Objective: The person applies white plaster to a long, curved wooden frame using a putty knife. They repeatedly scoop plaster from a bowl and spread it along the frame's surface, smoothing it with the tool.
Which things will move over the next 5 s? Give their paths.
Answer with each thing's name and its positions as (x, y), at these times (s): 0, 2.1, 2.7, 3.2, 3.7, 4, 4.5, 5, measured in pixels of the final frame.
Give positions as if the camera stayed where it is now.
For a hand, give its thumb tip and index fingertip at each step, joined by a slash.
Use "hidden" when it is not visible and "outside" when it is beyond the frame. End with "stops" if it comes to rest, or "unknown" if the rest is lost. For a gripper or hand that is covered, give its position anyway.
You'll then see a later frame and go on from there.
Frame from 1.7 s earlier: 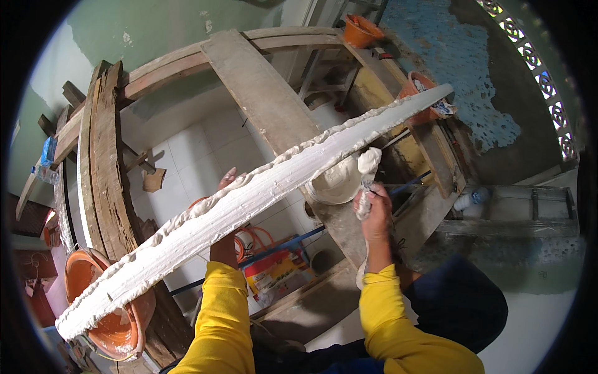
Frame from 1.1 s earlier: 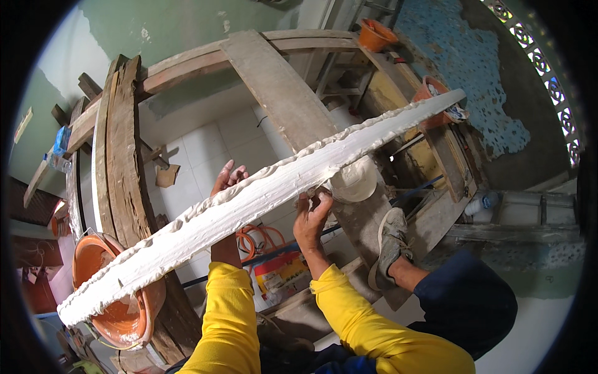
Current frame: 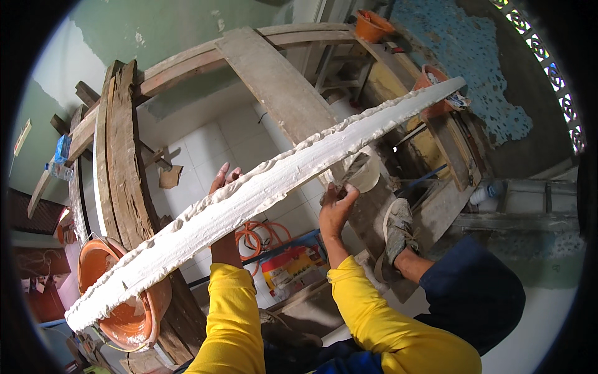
putty knife: (347, 180) (360, 185) (298, 208) (248, 234) (238, 244) (283, 207) (293, 200) (369, 166)
left hand: (213, 182)/(227, 165) (230, 168)/(245, 159) (198, 192)/(213, 182) (179, 202)/(195, 191) (175, 209)/(189, 195) (174, 210)/(188, 196) (192, 203)/(208, 188) (290, 187)/(295, 181)
right hand: (328, 187)/(341, 185) (363, 203)/(362, 201) (288, 225)/(288, 213) (243, 250)/(249, 243) (242, 253)/(245, 244) (281, 217)/(285, 208) (291, 215)/(297, 206) (381, 171)/(381, 167)

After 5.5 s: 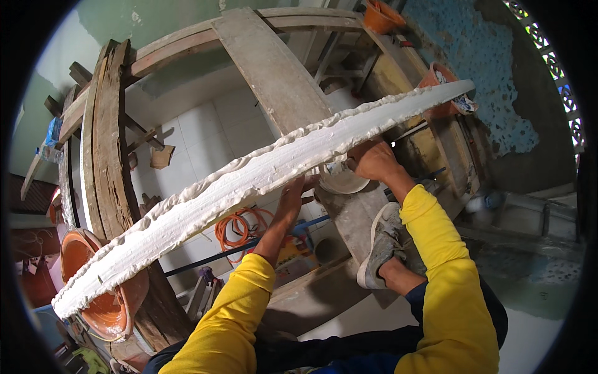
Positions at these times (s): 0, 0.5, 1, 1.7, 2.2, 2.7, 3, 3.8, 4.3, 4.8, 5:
putty knife: (342, 163) (367, 174) (367, 171) (188, 253) (195, 239) (217, 231) (184, 243) (216, 227) (205, 236) (297, 186) (308, 188)
left hand: (301, 173)/(310, 169) (233, 173)/(250, 160) (178, 189)/(191, 180) (190, 263)/(200, 252) (190, 273)/(198, 261) (191, 266)/(200, 254) (189, 270)/(197, 257) (188, 265)/(196, 253) (191, 262)/(200, 250) (202, 229)/(212, 221) (214, 210)/(222, 205)
right hand: (353, 162)/(357, 156) (376, 173)/(378, 174) (376, 182)/(383, 176) (199, 259)/(192, 248) (202, 248)/(200, 244) (225, 238)/(221, 234) (194, 248)/(191, 244) (227, 235)/(225, 233) (213, 241)/(209, 234) (294, 197)/(286, 194) (307, 197)/(296, 195)

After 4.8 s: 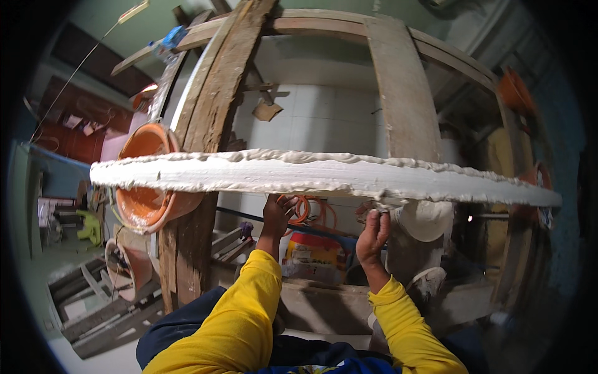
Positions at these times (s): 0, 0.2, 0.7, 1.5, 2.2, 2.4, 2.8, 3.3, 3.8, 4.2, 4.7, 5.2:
putty knife: (378, 206) (387, 213) (338, 211) (451, 220) (484, 212) (488, 213) (501, 211) (463, 248) (481, 306) (509, 325) hidden (560, 268)
white bowl of plaster: (427, 217) (427, 217) (427, 217) (427, 217) (427, 217) (427, 217) (427, 217) (427, 217) (430, 241) (511, 278) (554, 262) (544, 256)
left hand: (273, 192)/(285, 190) (293, 182)/(302, 182) (295, 183)/(306, 184) (307, 178)/(317, 180) (347, 187)/(353, 192) (365, 196)/(368, 205) (388, 209)/(386, 215) (384, 222)/(381, 217) (393, 253)/(390, 236) (485, 273)/(480, 261) (534, 259)/(531, 250) (528, 263)/(525, 257)
right hand: (371, 213)/(365, 207) (382, 219)/(374, 213) (336, 219)/(330, 216) (446, 224)/(432, 219) (481, 216)/(472, 212) (485, 217)/(478, 212) (503, 218)/(495, 213) (480, 252)/(471, 250) (478, 313)/(471, 312) (507, 331)/(501, 331) unknown

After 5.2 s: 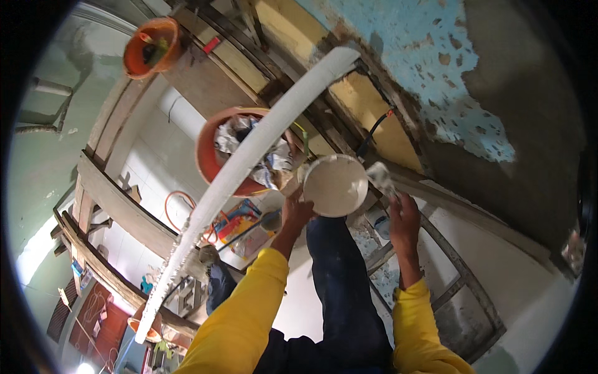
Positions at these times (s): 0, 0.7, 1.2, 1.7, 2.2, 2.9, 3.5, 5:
long white plaster cornice strip: (199, 221) (199, 221) (199, 221) (199, 221) (186, 238) (179, 241) (173, 253) (174, 253)
putty knife: (386, 187) (331, 134) (331, 132) (350, 125) (358, 101) (306, 137) (193, 148) (197, 167)
white bowl of plaster: (335, 185) (329, 136) (329, 136) (329, 136) (329, 136) (329, 136) hidden hidden
left hand: (310, 209)/(310, 195) (318, 167)/(317, 168) (315, 162)/(312, 158) (237, 214)/(237, 208) (208, 210)/(205, 206) (197, 219)/(192, 214) (189, 234)/(186, 228) (191, 236)/(184, 226)
right hand: (392, 200)/(396, 195) (339, 139)/(340, 139) (338, 134)/(340, 128) (362, 129)/(361, 129) (368, 114)/(370, 102) (315, 138)/(309, 133) (209, 148)/(204, 150) (204, 168)/(193, 167)

